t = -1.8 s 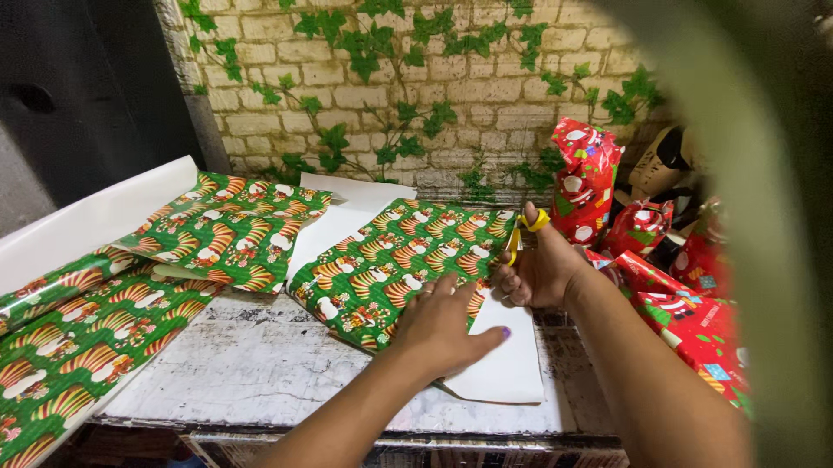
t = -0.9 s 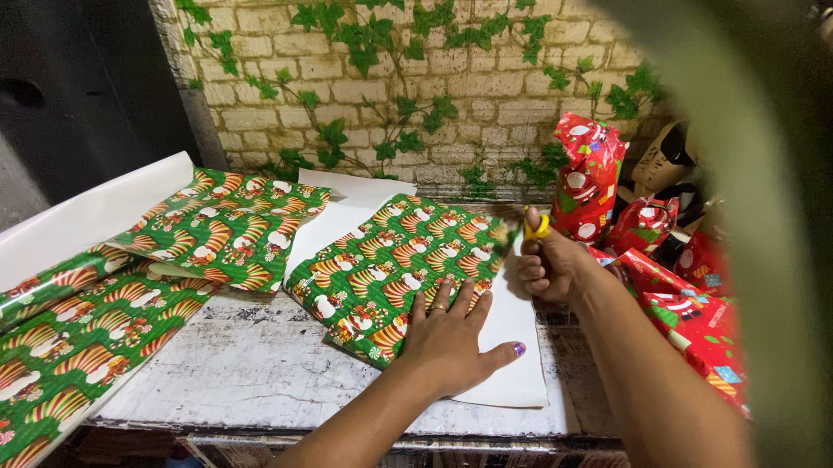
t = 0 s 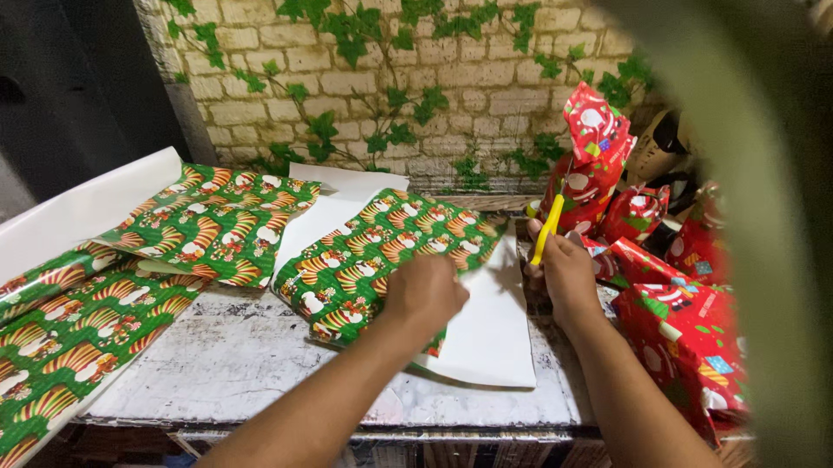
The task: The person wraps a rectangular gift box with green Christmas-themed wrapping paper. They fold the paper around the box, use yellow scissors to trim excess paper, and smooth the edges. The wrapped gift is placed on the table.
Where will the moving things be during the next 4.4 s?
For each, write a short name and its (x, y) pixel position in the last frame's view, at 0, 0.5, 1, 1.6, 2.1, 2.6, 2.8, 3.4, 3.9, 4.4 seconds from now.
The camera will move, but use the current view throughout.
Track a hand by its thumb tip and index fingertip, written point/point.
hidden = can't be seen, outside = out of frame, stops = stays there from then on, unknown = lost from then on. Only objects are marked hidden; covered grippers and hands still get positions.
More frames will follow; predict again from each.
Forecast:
yellow-handled scissors: (553, 214) (545, 216) (535, 219) (522, 222) (542, 218) (540, 219) stops
stack of green wrapping paper sheets: (391, 270) (425, 284) (434, 286) (444, 288) (414, 209) (341, 195) (272, 177) (213, 200) (298, 182) (336, 202)
green stocking-print paper sheet: (215, 224) (215, 224) (215, 224) (215, 224) (215, 224) (215, 224) (215, 224) (124, 237) (293, 195) (335, 218)
white-backed wrapping paper sheet: (332, 204) (332, 204) (332, 204) (332, 204) (332, 204) (332, 204) (332, 204) (332, 204) (332, 204) (358, 268)
left hand: (457, 288)/(447, 287) (516, 254)/(496, 258) (403, 283)/(364, 250) (373, 251)/(370, 269) (359, 228)/(361, 222) (301, 212)/(298, 200) (255, 211)/(244, 189) (233, 224)/(142, 251) (290, 201)/(263, 200) (304, 229)/(223, 254)
right hand: (536, 226)/(531, 248) (534, 240)/(521, 246) (521, 247)/(539, 256) (513, 255)/(534, 261) (530, 244)/(537, 258) (525, 244)/(538, 268) (525, 244)/(536, 269) (520, 245)/(536, 268) stops

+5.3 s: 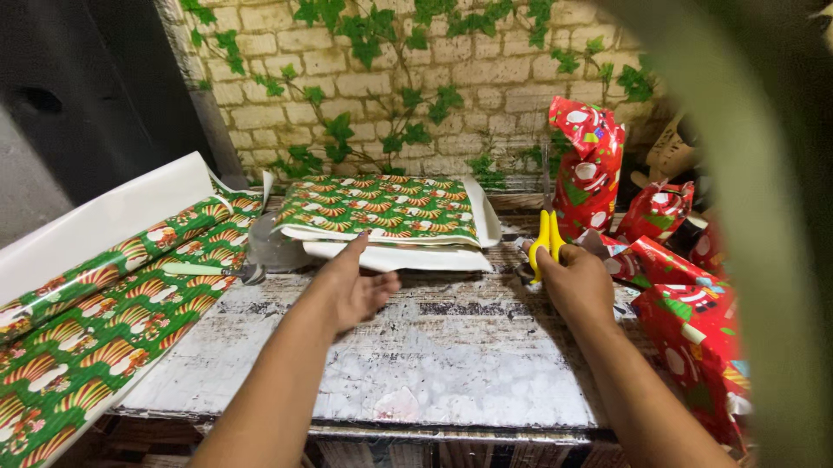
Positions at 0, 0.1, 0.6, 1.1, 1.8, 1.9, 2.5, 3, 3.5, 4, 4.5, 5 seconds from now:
yellow-handled scissors: (548, 218) (547, 219) (521, 227) (546, 220) (554, 185) (540, 193) (491, 197) (495, 203) (575, 203) (587, 218) (584, 220) (540, 216)
stack of green wrapping paper sheets: (380, 211) (380, 212) (415, 210) (436, 200) (389, 243) (381, 244) (388, 235) stops
green stocking-print paper sheet: (377, 234) (378, 235) hidden hidden (404, 277) (401, 279) (402, 268) (421, 256) (440, 223) (334, 109) (395, 216) (371, 214)
white-backed wrapping paper sheet: (397, 257) (391, 256) (431, 245) (425, 213) (408, 141) (409, 159) (394, 218) (464, 209) stops
left hand: (363, 236)/(385, 267) (341, 237)/(386, 257) (416, 234)/(427, 241) (297, 214)/(338, 253) (275, 235)/(301, 233) (308, 244)/(304, 244) (354, 262)/(362, 260) (368, 240)/(391, 241) (361, 207)/(401, 215) (329, 102)/(350, 102) (440, 226)/(451, 247) (409, 237)/(408, 258)
right hand: (537, 248)/(550, 261) (536, 248)/(549, 264) (519, 271)/(528, 234) (556, 249)/(546, 233) (545, 201)/(525, 203) (527, 207)/(507, 212) (478, 225)/(493, 222) (482, 231)/(490, 236) (550, 209)/(547, 211) (559, 220)/(548, 227) (555, 224)/(546, 232) (511, 224)/(523, 227)

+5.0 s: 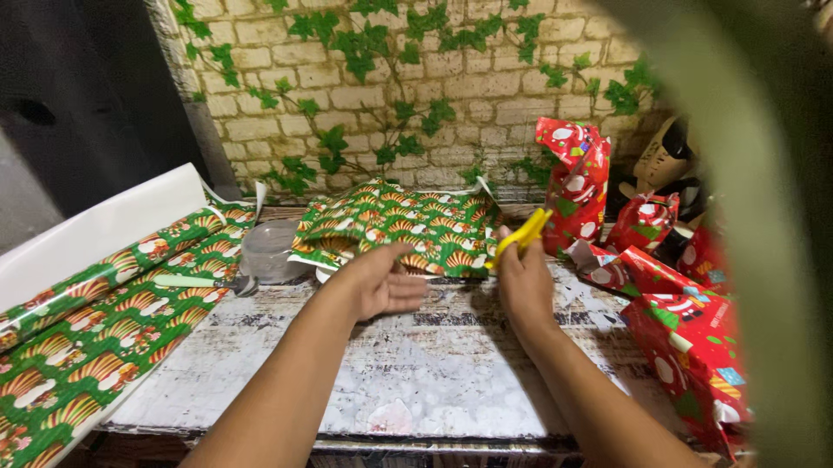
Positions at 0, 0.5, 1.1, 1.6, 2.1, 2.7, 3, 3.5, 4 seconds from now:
yellow-handled scissors: (534, 226) (486, 227) (439, 244) (449, 241) (451, 241) (455, 233) (443, 256) (427, 272) (434, 276)
metal scoop with mint-green handle: (204, 282) (204, 282) (204, 282) (204, 282) (186, 287) (229, 276) (276, 282) (349, 284) (351, 303)
clear plastic container: (273, 252) (273, 252) (271, 234) (269, 239) stops
left hand: (405, 247)/(405, 267) (333, 230)/(333, 232) (309, 250)/(259, 221) (298, 250)/(242, 227) (300, 259)/(253, 237) (276, 299)/(280, 278) (333, 292)/(343, 281) (405, 300)/(408, 284) (282, 276)/(280, 265)
right hand: (505, 234)/(517, 237) (467, 249)/(486, 247) (448, 278)/(467, 265) (454, 274)/(473, 267) (459, 271)/(479, 255) (455, 262)/(471, 253) (457, 271)/(471, 259) (448, 281)/(457, 275) (462, 274)/(471, 269)

